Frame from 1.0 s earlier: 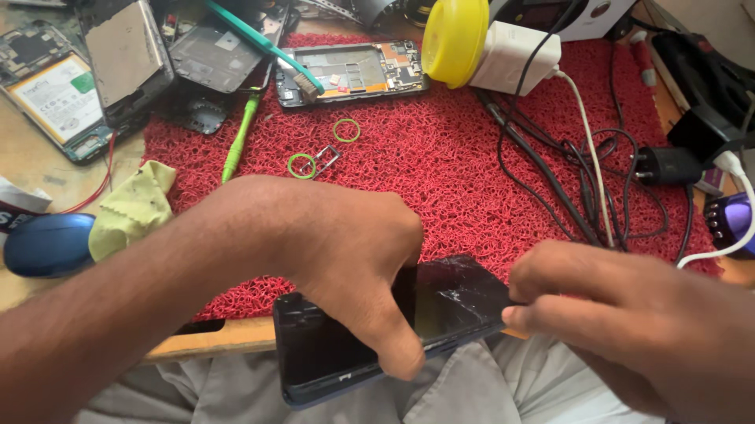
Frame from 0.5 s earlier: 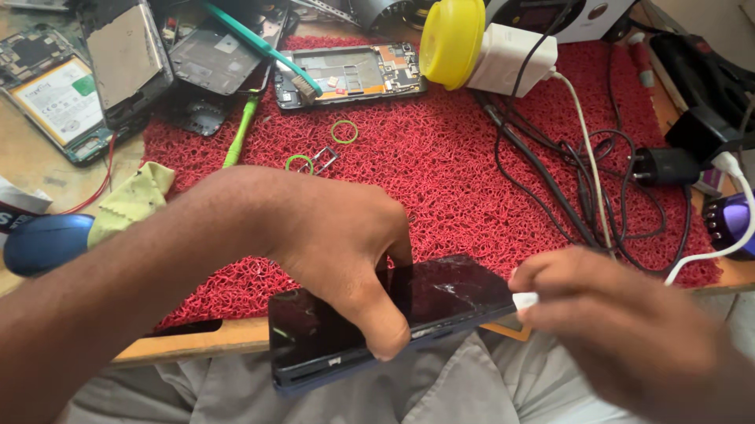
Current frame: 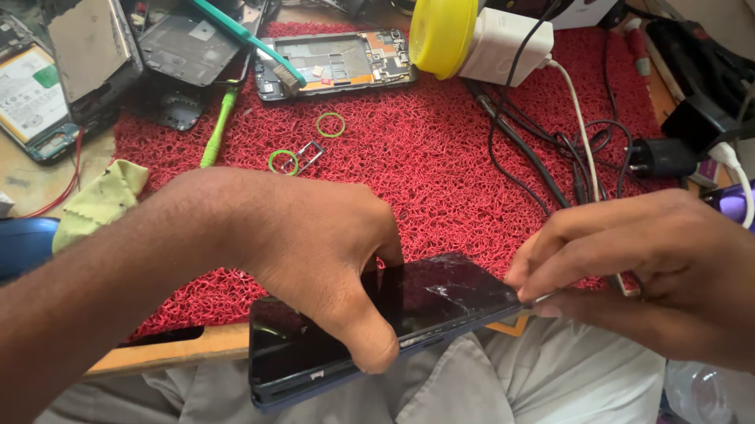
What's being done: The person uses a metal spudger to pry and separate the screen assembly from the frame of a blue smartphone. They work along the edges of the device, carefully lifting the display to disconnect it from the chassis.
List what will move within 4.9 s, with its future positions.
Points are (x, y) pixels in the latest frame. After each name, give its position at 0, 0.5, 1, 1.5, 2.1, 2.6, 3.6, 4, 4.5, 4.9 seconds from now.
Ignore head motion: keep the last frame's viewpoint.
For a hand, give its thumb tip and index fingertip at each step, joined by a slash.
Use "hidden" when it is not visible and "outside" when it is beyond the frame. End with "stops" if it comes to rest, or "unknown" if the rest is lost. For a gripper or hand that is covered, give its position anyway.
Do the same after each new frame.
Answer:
blue smartphone with cracked screen: (383, 326) (384, 330) (381, 332) (360, 338) (365, 340) (369, 334) (458, 317) (450, 342) (418, 321) (413, 321)
small flat metal pry tool: (537, 302) (535, 305) hidden hidden hidden (506, 323) (516, 191) stops
left hand: (369, 362)/(354, 318) (370, 363)/(354, 319) (374, 371)/(344, 321) (369, 393)/(330, 314) (372, 395)/(329, 327) (372, 370)/(324, 317) outside/(461, 286) outside/(455, 309) (429, 405)/(431, 291) (384, 370)/(403, 298)
right hand: (549, 311)/(528, 301) (550, 311)/(534, 307) (571, 341)/(535, 323) (545, 356)/(528, 347) (552, 347)/(522, 333) (535, 345)/(509, 320) outside/(486, 301) outside/(465, 314) (464, 367)/(469, 297) (489, 390)/(464, 325)

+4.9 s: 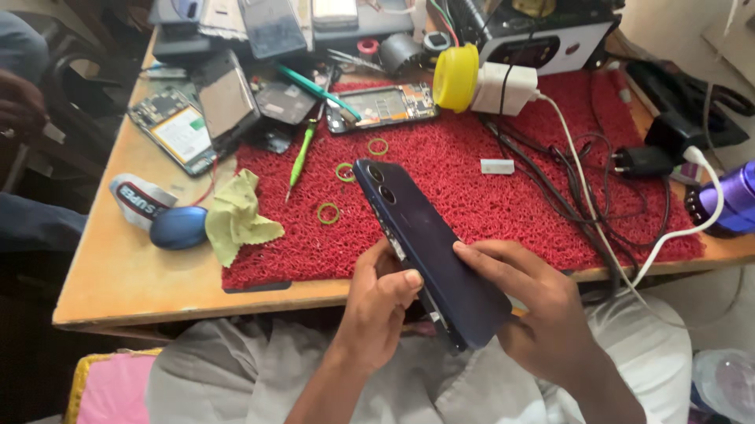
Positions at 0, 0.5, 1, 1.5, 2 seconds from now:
blue smartphone with cracked screen: (432, 253) (423, 204) (416, 188) (424, 182) (436, 189)
left hand: (414, 276)/(426, 244) (441, 236)/(394, 167) (465, 236)/(407, 143) (470, 251)/(373, 116) (483, 257)/(427, 160)
right hand: (491, 307)/(464, 247) (496, 279)/(467, 184) (464, 227)/(425, 91) (449, 213)/(439, 85) (459, 215)/(427, 115)

